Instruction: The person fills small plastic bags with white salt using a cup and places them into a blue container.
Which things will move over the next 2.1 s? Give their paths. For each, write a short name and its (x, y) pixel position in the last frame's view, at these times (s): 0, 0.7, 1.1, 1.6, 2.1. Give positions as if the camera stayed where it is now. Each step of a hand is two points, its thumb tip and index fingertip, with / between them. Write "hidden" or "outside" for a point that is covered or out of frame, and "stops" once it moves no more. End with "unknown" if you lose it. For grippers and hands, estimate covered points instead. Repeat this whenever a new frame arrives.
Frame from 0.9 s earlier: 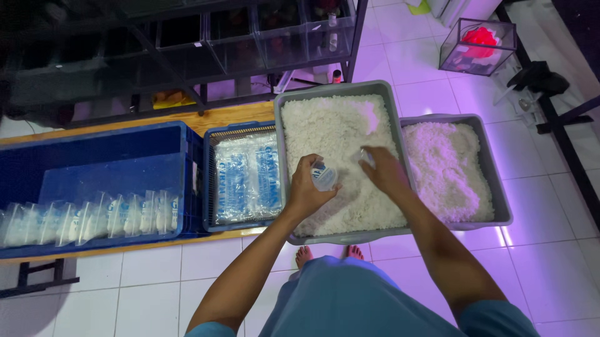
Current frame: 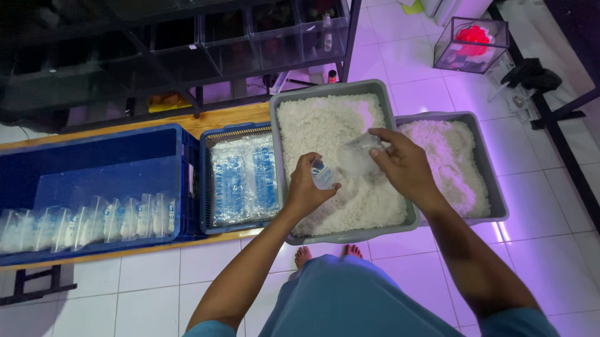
clear plastic cup: (360, 154) (349, 157) (338, 185) (350, 159) (353, 149)
right hand: (373, 147)/(373, 130) (353, 159)/(355, 140) (344, 179)/(344, 169) (359, 157)/(361, 135) (359, 156)/(360, 135)

